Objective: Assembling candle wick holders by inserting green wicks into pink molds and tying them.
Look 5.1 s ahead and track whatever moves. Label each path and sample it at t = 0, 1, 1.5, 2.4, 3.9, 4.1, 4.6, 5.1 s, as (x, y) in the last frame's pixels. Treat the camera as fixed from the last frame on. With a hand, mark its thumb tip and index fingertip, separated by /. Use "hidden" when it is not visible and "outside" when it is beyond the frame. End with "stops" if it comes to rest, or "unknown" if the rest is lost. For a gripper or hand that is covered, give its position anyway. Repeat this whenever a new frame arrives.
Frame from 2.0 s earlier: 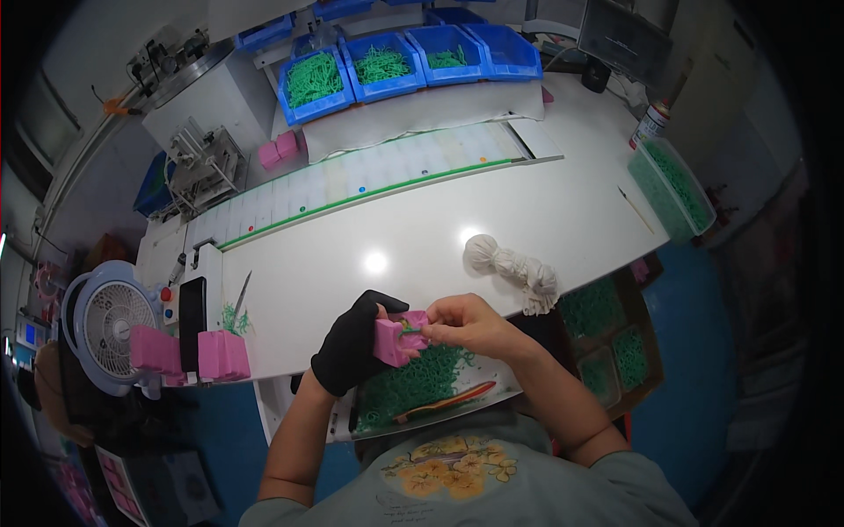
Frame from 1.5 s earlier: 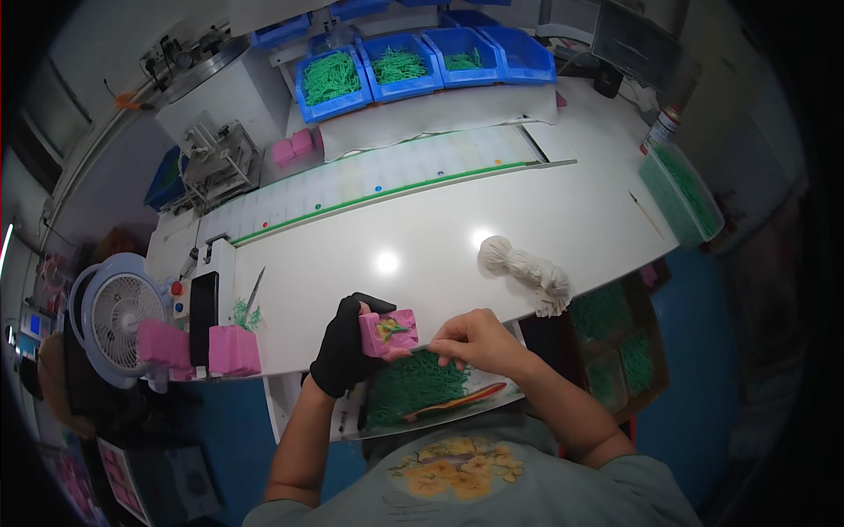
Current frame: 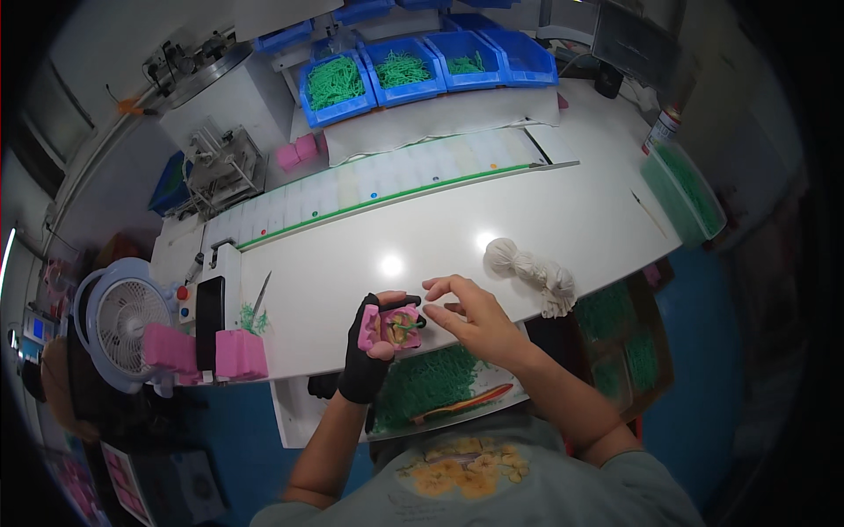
pink silicone mold: (390, 329) (391, 322) (387, 321) (396, 324) (405, 321) (399, 325) stops
small green looped piece: (398, 329) (403, 319) (403, 317) (407, 323) (426, 315) (424, 316) (418, 326) (418, 327)
left hand: (375, 352)/(398, 295) (393, 337)/(391, 288) (397, 328)/(390, 292) (407, 326)/(403, 304) (419, 319)/(411, 319) (417, 322)/(410, 319) (418, 333)/(416, 320) (421, 335)/(417, 320)
right hand: (423, 318)/(426, 316) (413, 312)/(414, 318) (411, 321)/(420, 324) (420, 316)/(422, 323) (441, 312)/(435, 320) (438, 315)/(434, 321) (432, 325)/(435, 324) unknown

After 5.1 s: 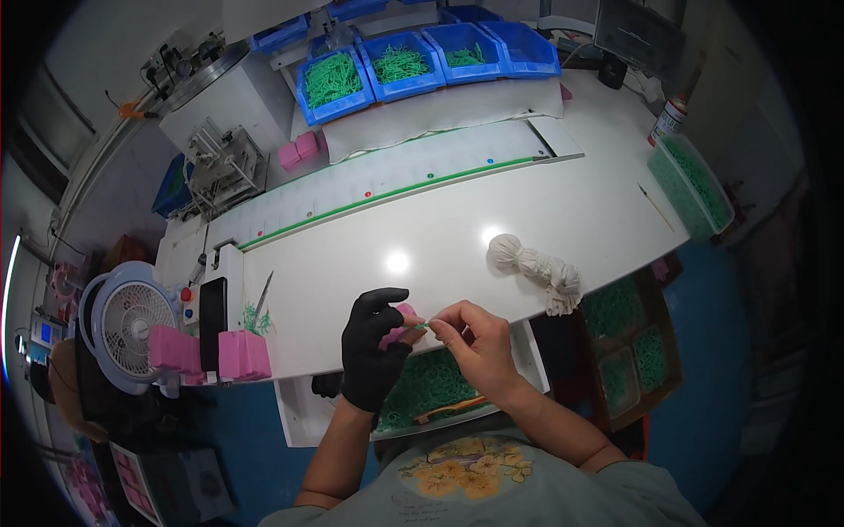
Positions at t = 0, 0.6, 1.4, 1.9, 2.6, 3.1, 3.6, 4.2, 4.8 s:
small green looped piece: (419, 327) (423, 323) (411, 366) (355, 383) (352, 366) (429, 358) stops
left hand: (423, 335)/(418, 319) (423, 331)/(422, 320) (417, 375)/(409, 359) (362, 389)/(356, 375) (358, 372)/(349, 361) (432, 368)/(425, 352) (437, 368)/(429, 352) (437, 369)/(427, 354) (433, 370)/(422, 358)

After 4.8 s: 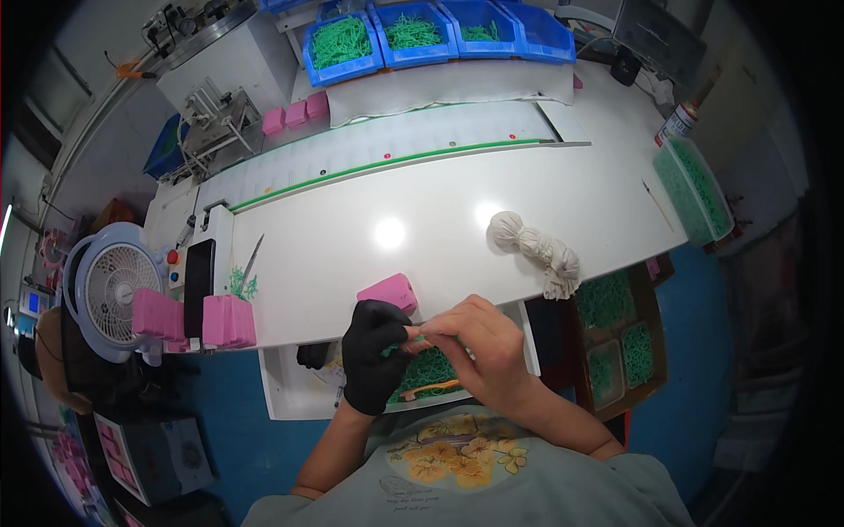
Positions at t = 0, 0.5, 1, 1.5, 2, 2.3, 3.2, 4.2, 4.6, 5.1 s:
right hand: (434, 334)/(432, 326) (434, 336)/(432, 329) (436, 340)/(429, 330) (447, 330)/(450, 314) (432, 342)/(438, 333) (439, 331)/(439, 320) (426, 336)/(419, 326) stops

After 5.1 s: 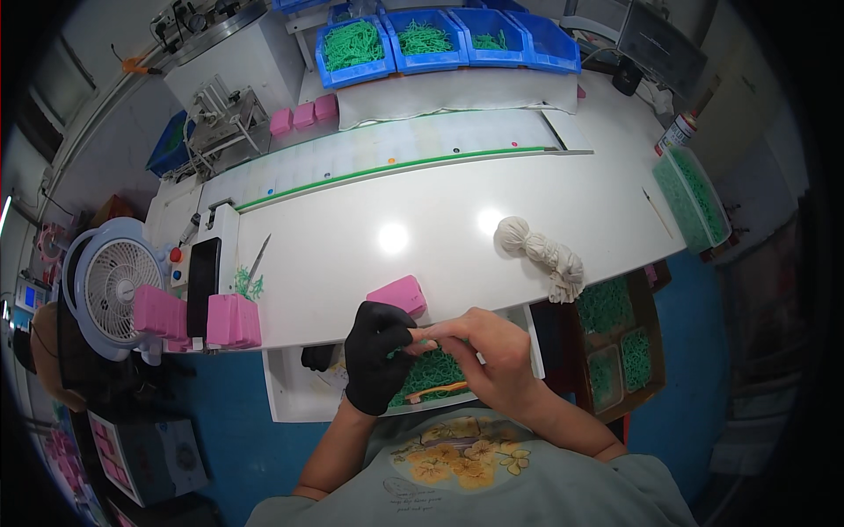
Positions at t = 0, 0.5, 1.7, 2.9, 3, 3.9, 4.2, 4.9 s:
small green looped piece: (429, 340) (432, 340) (421, 334) (428, 336) (428, 336) (458, 323) (462, 322) (452, 307)
left hand: (429, 345)/(425, 332) (432, 345)/(431, 330) (428, 351)/(420, 323) (436, 357)/(414, 307) (438, 358)/(416, 308) (465, 347)/(449, 318) (471, 343)/(458, 318) (461, 325)/(438, 289)
right hand: (442, 340)/(431, 329) (441, 344)/(435, 328) (443, 337)/(448, 334) (448, 333)/(446, 333) (449, 334)/(449, 336) (478, 329)/(473, 330) (482, 328)/(477, 329) (467, 312)/(457, 335)

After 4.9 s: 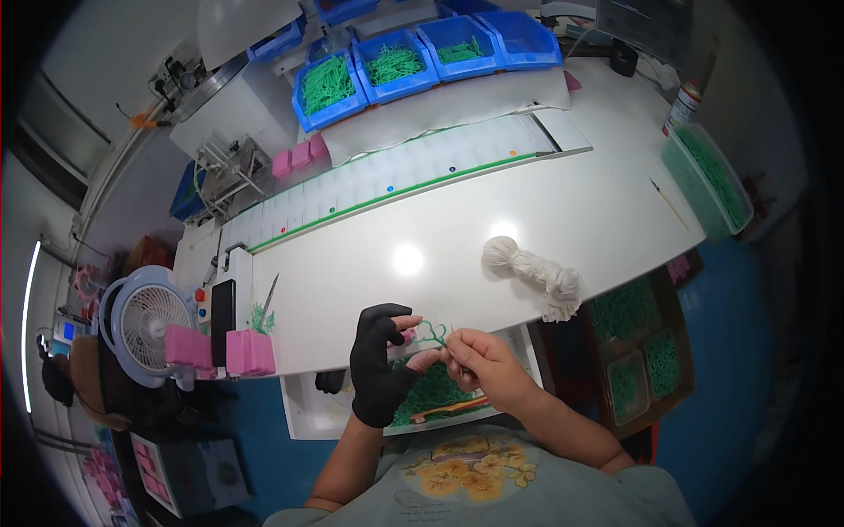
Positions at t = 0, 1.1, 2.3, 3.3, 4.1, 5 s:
pink silicone mold: (406, 335) (406, 335) (406, 335) (420, 301) (422, 304) (401, 331)
white tied cloth pouch: (533, 274) (533, 274) (533, 274) (500, 271) (526, 265) (539, 280)
left hand: (442, 353)/(417, 320) (392, 319)/(379, 305) (385, 372)/(374, 364) (431, 325)/(404, 289) (437, 328)/(400, 298) (412, 315)/(385, 322)
right hand: (450, 339)/(442, 361) (698, 173)/(692, 181) (319, 314)/(315, 311) (519, 290)/(511, 256) (534, 279)/(527, 251) (424, 325)/(426, 329)

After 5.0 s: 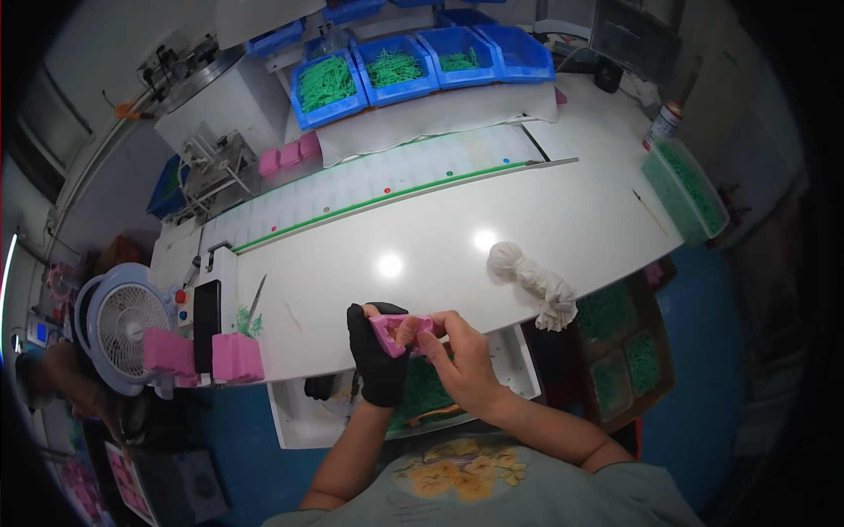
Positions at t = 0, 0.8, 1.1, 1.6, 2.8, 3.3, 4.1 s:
pink silicone mold: (402, 332) (414, 318) (397, 310) (420, 303) (417, 323) (418, 316) (430, 321)
left hand: (410, 317)/(383, 324) (410, 315)/(386, 312) (395, 318)/(369, 296) (394, 295)/(400, 297) (406, 322)/(399, 302) (407, 316)/(401, 299) (436, 354)/(419, 303)
right hand: (425, 326)/(425, 330) (414, 319)/(412, 303) (399, 303)/(400, 296) (426, 297)/(420, 294) (424, 321)/(428, 309) (421, 306)/(421, 304) (440, 317)/(436, 304)

